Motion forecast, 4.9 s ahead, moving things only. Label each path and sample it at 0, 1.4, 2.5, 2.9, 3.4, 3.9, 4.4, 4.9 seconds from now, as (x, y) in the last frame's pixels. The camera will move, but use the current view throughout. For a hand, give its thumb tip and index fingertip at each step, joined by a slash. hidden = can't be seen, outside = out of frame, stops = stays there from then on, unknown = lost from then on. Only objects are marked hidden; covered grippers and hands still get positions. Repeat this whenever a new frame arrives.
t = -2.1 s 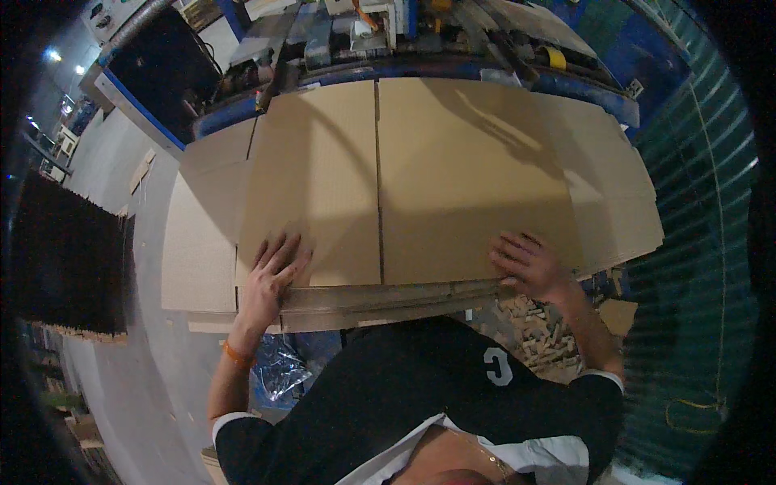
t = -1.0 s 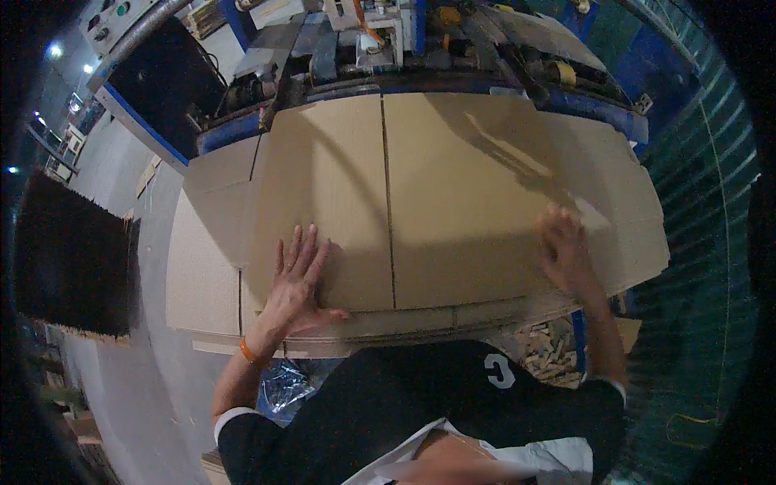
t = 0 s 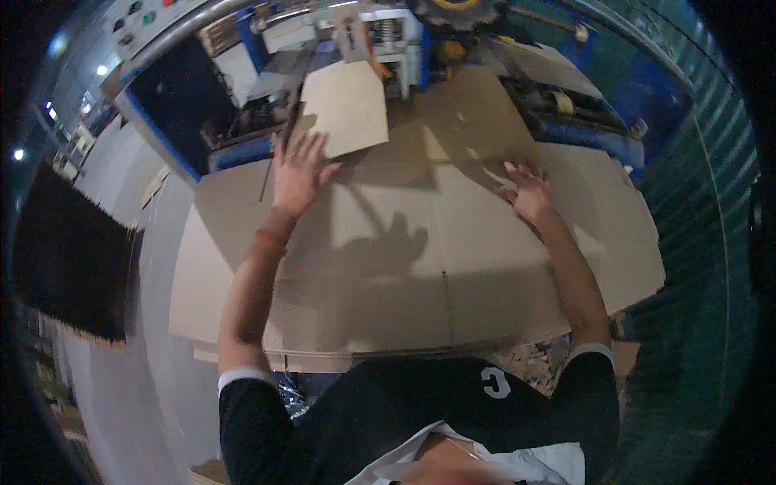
brown cardboard box blank: (412, 249) (423, 253) (442, 226) (439, 211) (460, 220) (462, 222) (431, 219) (420, 198)
left hand: (331, 164)/(325, 133) (293, 336)/(308, 316) (349, 311)/(343, 291) (357, 210)/(354, 214) (381, 212)/(373, 214) (387, 213)/(382, 220) (328, 323)/(315, 291) (322, 285)/(339, 255)
right hand: (500, 194)/(510, 162) (499, 354)/(484, 340) (552, 178)/(552, 173) (535, 172)/(533, 180) (540, 168)/(536, 184) (545, 205)/(546, 210) (543, 242)/(554, 213) (528, 288)/(531, 238)

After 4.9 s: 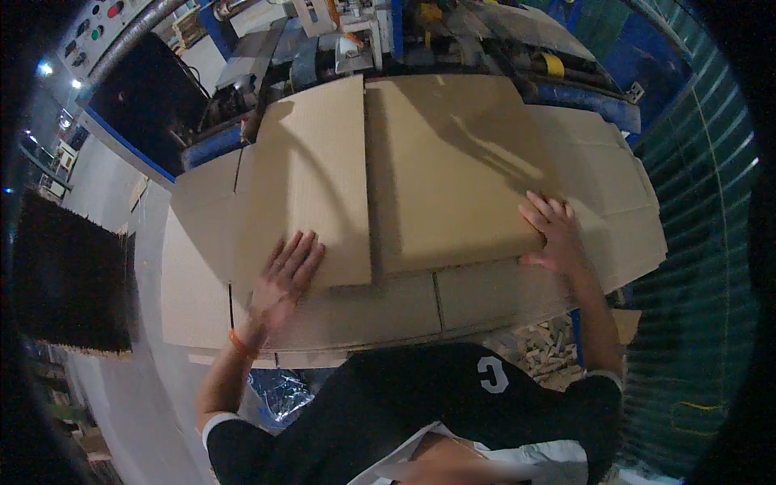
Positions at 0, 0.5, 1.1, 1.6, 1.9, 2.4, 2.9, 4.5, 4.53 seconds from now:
brown cardboard box blank: (400, 176) (404, 77) hidden hidden hidden hidden hidden hidden hidden
brown cardboard box blank: (406, 303) (406, 303) (440, 228) (392, 250) (402, 226) (416, 131) (428, 50) hidden hidden
brown cardboard box blank: hidden hidden hidden (612, 218) (612, 218) (612, 218) (466, 217) (402, 196) (401, 189)
left hand: (305, 277)/(319, 245) (268, 175)/(245, 143) (149, 316)/(134, 324) (219, 325)/(210, 310) (282, 315)/(296, 288) (271, 207)/(275, 172) (192, 281)/(172, 280) (289, 293)/(293, 262) (289, 284)/(293, 252)
right hand: (524, 264)/(525, 210) (520, 174)/(534, 143) (636, 251)/(647, 251) (543, 329)/(552, 302) (515, 318)/(499, 302) (481, 191)/(478, 157) (615, 251)/(637, 254) (496, 280)/(491, 241) (495, 270)/(491, 229)

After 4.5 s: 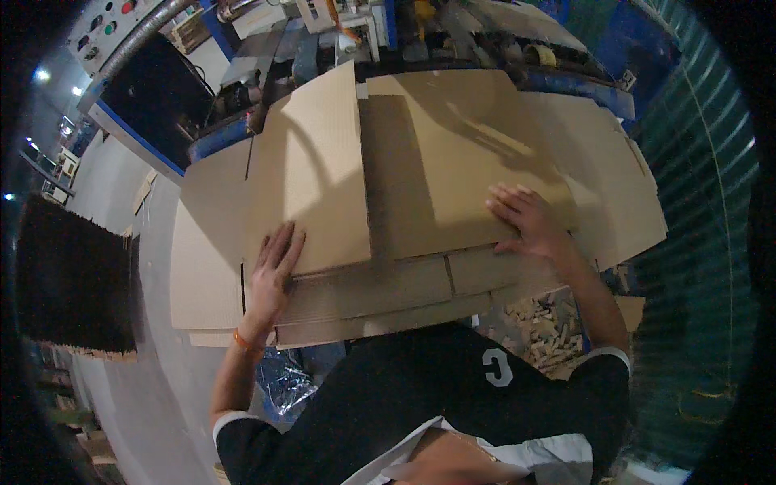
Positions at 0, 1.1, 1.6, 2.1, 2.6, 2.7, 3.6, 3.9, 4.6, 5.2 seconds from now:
brown cardboard box blank: (400, 170) (414, 45) hidden hidden hidden hidden hidden hidden hidden hidden
brown cardboard box blank: (400, 281) (443, 196) (421, 224) (401, 210) (385, 125) (378, 102) hidden hidden hidden hidden
brown cardboard box blank: hidden hidden hidden (394, 245) (394, 245) (394, 245) (475, 216) (438, 224) (400, 222) (396, 116)
left hand: (293, 263)/(297, 231) (182, 287)/(163, 301) (164, 296)/(160, 286) (307, 306)/(322, 279) (303, 186)/(305, 153) (312, 149)/(302, 116) (157, 298)/(135, 291) (130, 282)/(119, 272) (315, 318)/(336, 289) (307, 172)/(314, 135)
right hand: (495, 248)/(488, 207) (608, 224)/(626, 225) (659, 228)/(672, 214) (502, 299)/(491, 286) (479, 192)/(476, 152) (468, 146)/(473, 119) (626, 243)/(647, 244) (653, 252)/(655, 253) (475, 316)/(459, 301) (446, 174)/(446, 134)

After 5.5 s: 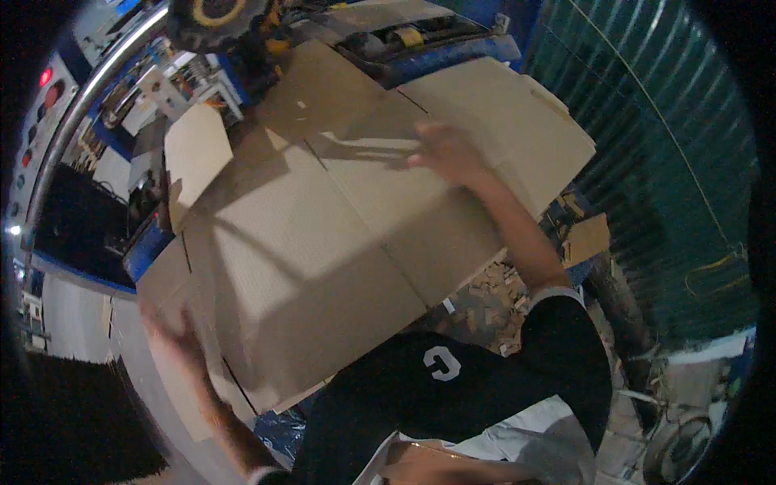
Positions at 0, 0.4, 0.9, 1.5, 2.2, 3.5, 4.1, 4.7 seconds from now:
brown cardboard box blank: (352, 230) (365, 213) (372, 207) (310, 258) (301, 213) (299, 56) hidden hidden
brown cardboard box blank: hidden hidden hidden (528, 136) (528, 136) (358, 230) (314, 260) (325, 241)
left hand: (184, 318)/(158, 310) (196, 401)/(187, 407) (169, 414)/(169, 412) (181, 413)/(174, 408) (259, 343)/(249, 308) (169, 402)/(160, 416) (155, 399)/(152, 391) (284, 363)/(291, 331)
right hand: (420, 160)/(424, 131) (508, 116)/(517, 101) (595, 160)/(594, 172) (542, 227)/(545, 206) (400, 263)/(377, 237) (521, 165)/(543, 156) (583, 133)/(586, 115) (470, 267)/(452, 259)

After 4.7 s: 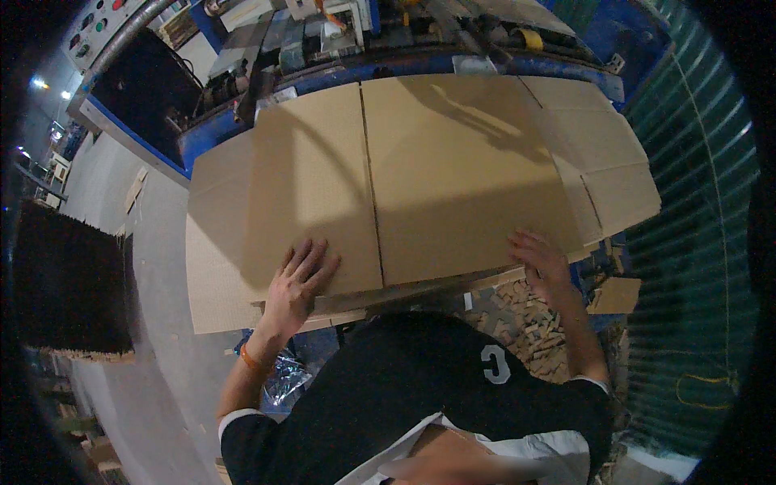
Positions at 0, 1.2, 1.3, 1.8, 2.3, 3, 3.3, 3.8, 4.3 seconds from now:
brown cardboard box blank: (600, 164) (499, 155) (490, 160) (436, 169) (386, 181) (395, 185) (396, 138) (368, 69) (368, 69)
brown cardboard box blank: hidden hidden hidden hidden hidden (590, 161) (590, 161) (590, 161) (423, 177)
left hand: (314, 284)/(337, 255) (194, 302)/(184, 300) (190, 319)/(185, 319) (175, 324)/(172, 319) (141, 281)/(138, 272) (303, 287)/(320, 252) (307, 244)/(319, 209) (281, 151)/(265, 117) (176, 268)/(165, 283)
right hand: (523, 263)/(512, 248) (655, 198)/(651, 198) (657, 203)/(648, 197) (650, 207)/(647, 211) (648, 172)/(658, 168) (480, 276)/(467, 252) (485, 213)/(478, 167) (460, 135)/(466, 105) (597, 201)/(623, 200)

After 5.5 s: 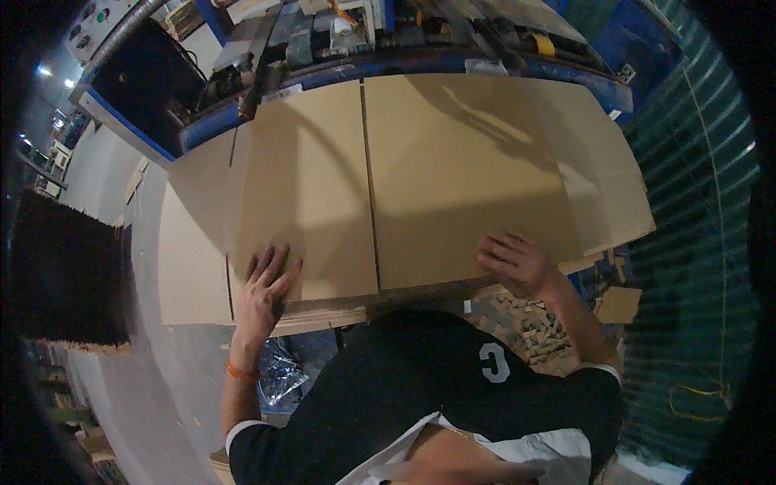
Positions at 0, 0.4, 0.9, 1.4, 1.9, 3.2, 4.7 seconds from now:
brown cardboard box blank: (400, 184) (393, 112) (377, 43) hidden hidden hidden hidden
brown cardboard box blank: (600, 176) (600, 176) (600, 176) (395, 191) (393, 202) (401, 108) hidden
brown cardboard box blank: hidden hidden hidden hidden hidden (410, 228) (413, 198)
left hand: (281, 283)/(298, 258) (288, 203)/(292, 164) (194, 247)/(168, 252) (166, 284)/(150, 294) (178, 302)/(173, 290) (289, 188)/(286, 150) (168, 289)/(161, 285)
right hand: (493, 280)/(481, 256) (478, 185)/(474, 143) (575, 184)/(597, 170) (611, 204)/(632, 212) (637, 248)/(658, 235) (478, 181)/(471, 143) (669, 206)/(680, 193)

